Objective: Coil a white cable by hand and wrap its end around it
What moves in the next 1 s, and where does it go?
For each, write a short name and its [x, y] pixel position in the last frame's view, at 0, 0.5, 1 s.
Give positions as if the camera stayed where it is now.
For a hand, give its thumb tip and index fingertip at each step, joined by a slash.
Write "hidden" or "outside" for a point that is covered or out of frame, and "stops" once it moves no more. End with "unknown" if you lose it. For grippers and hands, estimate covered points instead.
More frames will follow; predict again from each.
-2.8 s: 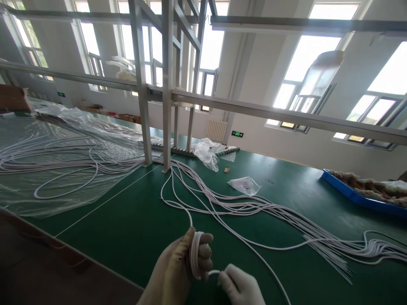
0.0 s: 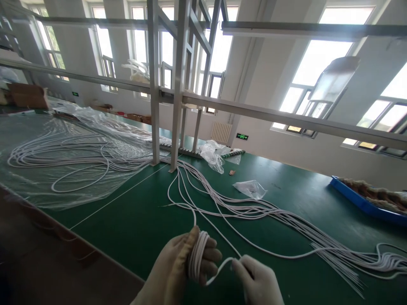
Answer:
white cable: [198, 256] [211, 255] [187, 247]
left hand: [207, 230]/[208, 245] [212, 242]/[210, 249] [194, 226]/[199, 242]
right hand: [230, 252]/[233, 269] [214, 266]/[209, 277] [233, 252]/[232, 273]

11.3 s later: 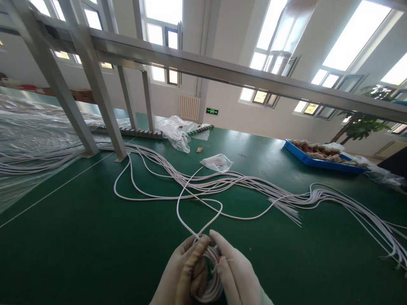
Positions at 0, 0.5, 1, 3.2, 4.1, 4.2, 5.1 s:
white cable: [207, 271] [211, 278] [208, 282] [201, 259] [199, 264] [202, 263] [198, 257]
left hand: [210, 248]/[210, 239] [204, 286]/[205, 246] [216, 248]/[223, 248] [213, 255]/[212, 255] [216, 259]/[211, 258] [213, 253]/[213, 257] [211, 253]/[209, 252]
right hand: [218, 254]/[210, 234] [220, 259]/[208, 242] [219, 264]/[207, 244] [214, 246]/[203, 235] [214, 252]/[217, 262] [212, 252]/[216, 261] [214, 247]/[216, 259]

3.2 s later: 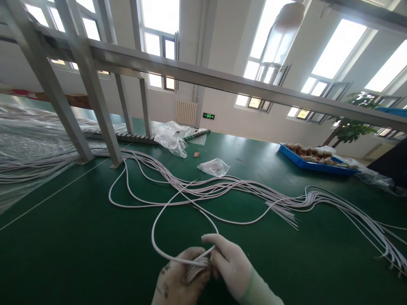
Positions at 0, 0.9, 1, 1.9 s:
right hand: [212, 253]/[201, 242] [212, 260]/[215, 270] [210, 259]/[214, 268] [212, 254]/[214, 267]

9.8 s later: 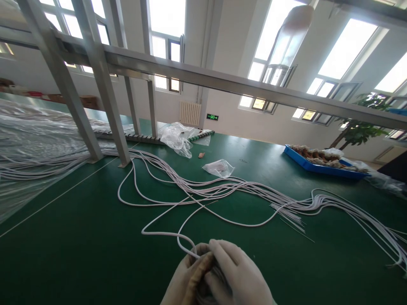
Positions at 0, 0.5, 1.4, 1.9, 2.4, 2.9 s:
left hand: [209, 268]/[209, 252] [215, 259]/[215, 256] [212, 261]/[215, 263] unknown
right hand: [209, 274]/[204, 246] [219, 255]/[207, 249] [226, 248]/[220, 249] [218, 270]/[221, 270] [220, 271]/[222, 271] [220, 275]/[219, 274]

